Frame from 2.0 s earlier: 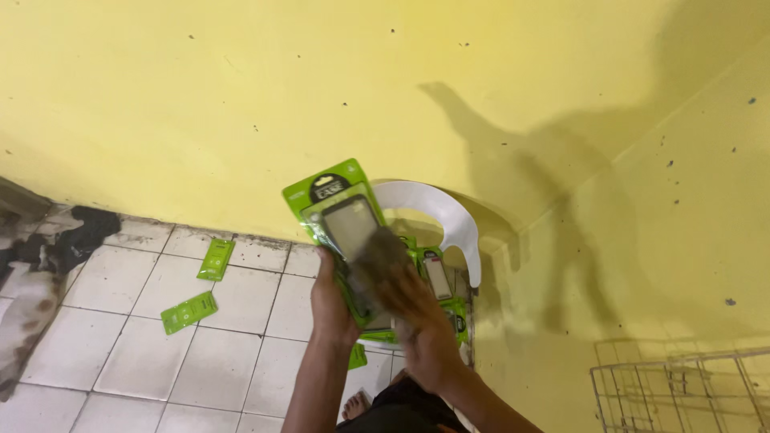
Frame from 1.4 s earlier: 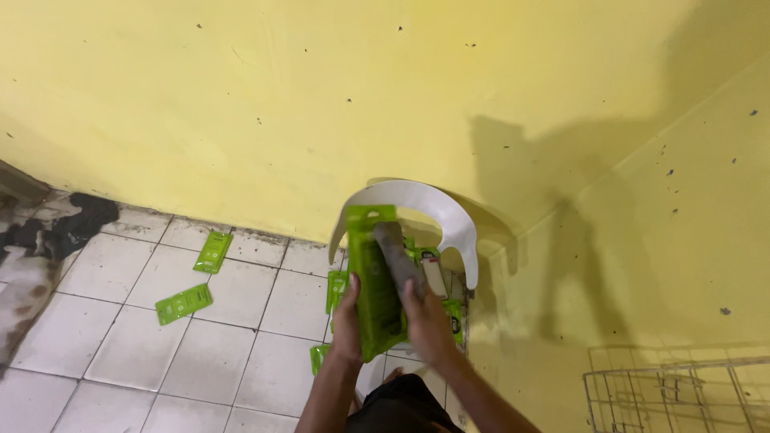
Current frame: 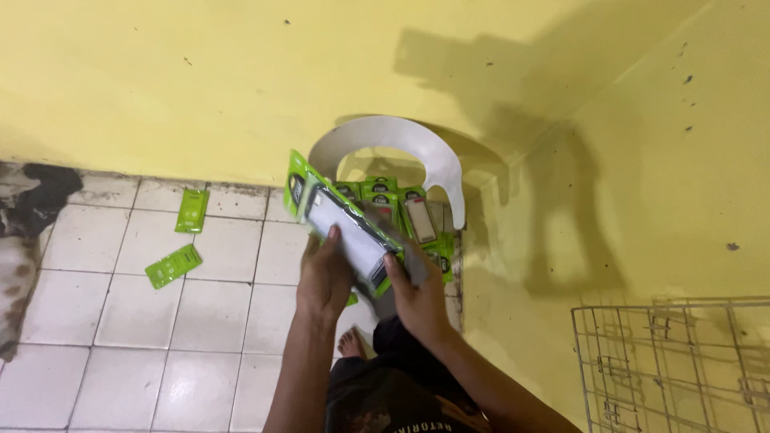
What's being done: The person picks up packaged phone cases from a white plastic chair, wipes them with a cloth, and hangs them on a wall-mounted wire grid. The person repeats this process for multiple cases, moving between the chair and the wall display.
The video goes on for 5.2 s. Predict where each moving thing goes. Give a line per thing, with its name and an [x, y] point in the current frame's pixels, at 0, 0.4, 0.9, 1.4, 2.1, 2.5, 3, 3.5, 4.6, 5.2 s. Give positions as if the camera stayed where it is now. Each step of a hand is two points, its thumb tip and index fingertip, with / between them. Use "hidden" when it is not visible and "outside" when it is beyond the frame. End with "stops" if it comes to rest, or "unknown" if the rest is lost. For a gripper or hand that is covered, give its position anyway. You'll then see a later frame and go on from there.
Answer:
gray wiping cloth: [407, 259] [408, 235] [373, 210] [370, 235] stops
black-rimmed clear phone case in green package: [344, 231] [325, 256] [371, 271] [363, 275] [220, 331] [85, 361] outside outside hidden hidden
left hand: [334, 234]/[334, 217] [319, 257]/[308, 252] [368, 269]/[358, 273] [358, 275]/[350, 278] [217, 322]/[210, 312] [81, 349]/[66, 332] outside outside unknown
right hand: [386, 260]/[387, 238] [417, 245]/[419, 244] [377, 239]/[375, 240] [393, 248]/[402, 235] [231, 301]/[234, 286] [99, 324]/[100, 307] outside outside unknown

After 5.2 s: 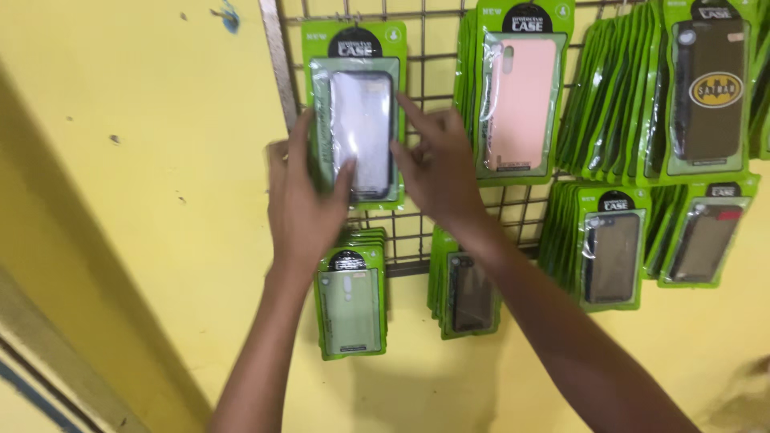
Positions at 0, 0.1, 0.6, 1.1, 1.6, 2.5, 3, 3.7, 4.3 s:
black-rimmed clear phone case in green package: [357, 120] [348, 106] hidden hidden hidden hidden hidden hidden hidden
left hand: [350, 166]/[307, 107] [348, 209]/[294, 159] outside outside outside outside outside outside outside
right hand: [392, 145]/[398, 91] [415, 195]/[421, 146] outside outside outside outside outside outside outside

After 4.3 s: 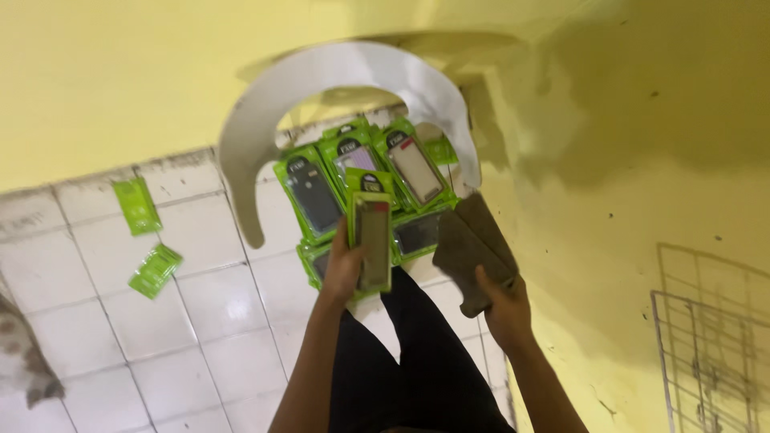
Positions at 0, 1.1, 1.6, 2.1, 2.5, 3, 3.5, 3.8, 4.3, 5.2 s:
gray wiping cloth: [473, 250] outside outside outside outside [381, 307] [372, 213] [357, 219] [331, 237] [331, 237]
smoky phone case with red label in green package: [372, 235] outside outside [188, 426] outside [228, 348] [308, 316] [313, 312] [289, 354] outside
left hand: [368, 243]/[345, 209] outside outside outside/[139, 418] outside/[89, 430] [175, 371]/[175, 348] [285, 312]/[288, 300] [293, 306]/[295, 297] [260, 350]/[266, 338] outside
right hand: [475, 270]/[478, 246] outside outside outside outside [394, 305]/[393, 291] [374, 234]/[380, 212] [348, 256]/[358, 222] [309, 302]/[317, 309] outside

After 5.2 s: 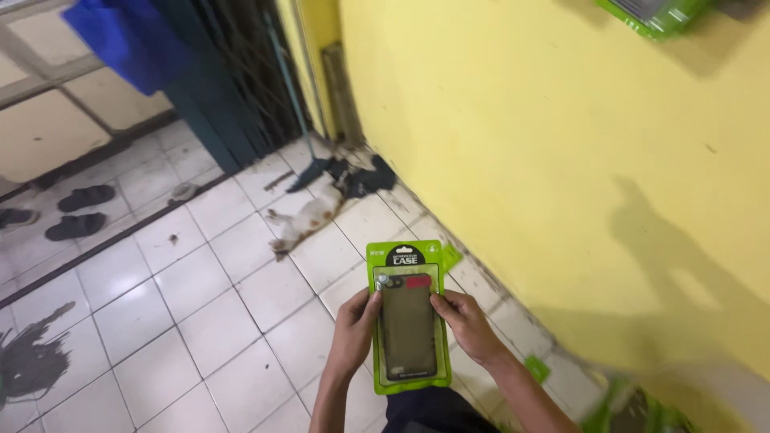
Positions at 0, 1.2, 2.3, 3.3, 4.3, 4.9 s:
smoky phone case with red label in green package: [408, 320] [404, 56] outside outside hidden hidden
left hand: [379, 294]/[391, 295] outside/[384, 3] outside [433, 84]/[432, 87] [481, 415]/[479, 417] outside
right hand: [432, 298]/[417, 302] [424, 21]/[421, 23] outside [479, 161]/[463, 167] outside outside

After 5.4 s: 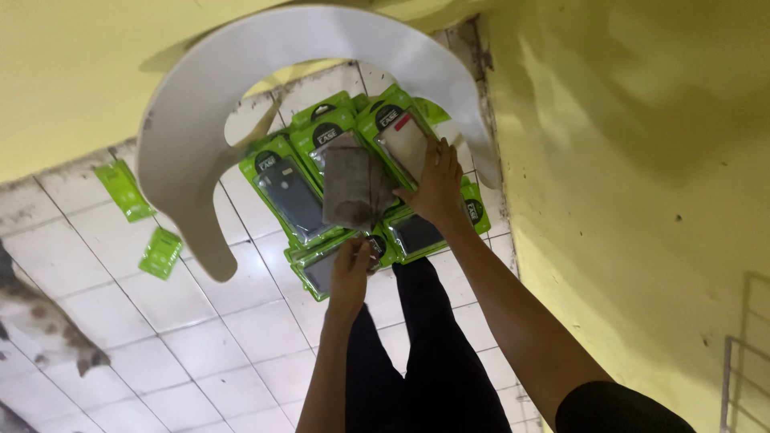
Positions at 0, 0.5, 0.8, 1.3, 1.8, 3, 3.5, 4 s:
gray wiping cloth: [356, 186] [356, 186] [356, 186] [386, 142] [258, 413] outside hidden hidden
pink-rimmed frosted phone case in green package: [407, 144] [419, 167] [335, 234] [313, 285] [309, 314] [163, 383] [223, 398] [233, 423]
left hand: [366, 244]/[371, 243] [368, 247]/[365, 236] [315, 246]/[315, 233] [271, 305]/[283, 289] outside/[229, 390] outside outside outside
right hand: [398, 189]/[435, 134] [404, 206]/[440, 153] [351, 244]/[365, 200] [381, 188]/[373, 168] outside unknown

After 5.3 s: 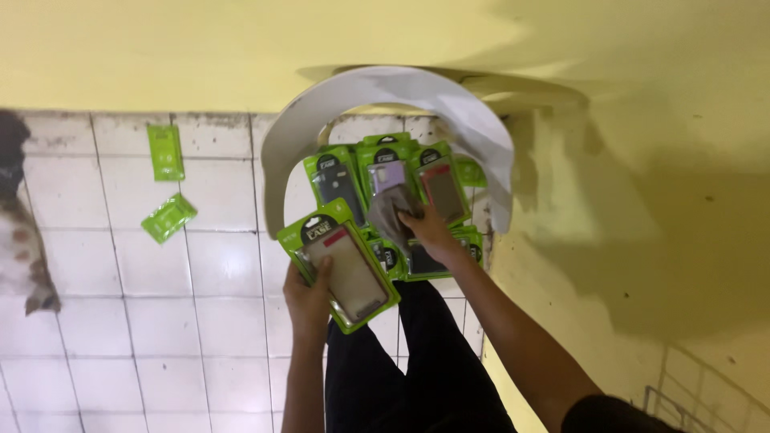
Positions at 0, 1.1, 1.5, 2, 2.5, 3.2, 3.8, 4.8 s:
gray wiping cloth: [395, 213] [328, 315] stops
pink-rimmed frosted phone case in green package: [342, 269] [226, 397] outside outside outside hidden hidden hidden
left hand: [327, 260]/[316, 250] [192, 395]/[198, 374] outside outside outside unknown
right hand: [400, 215]/[401, 212] [263, 334]/[268, 323] outside outside outside unknown

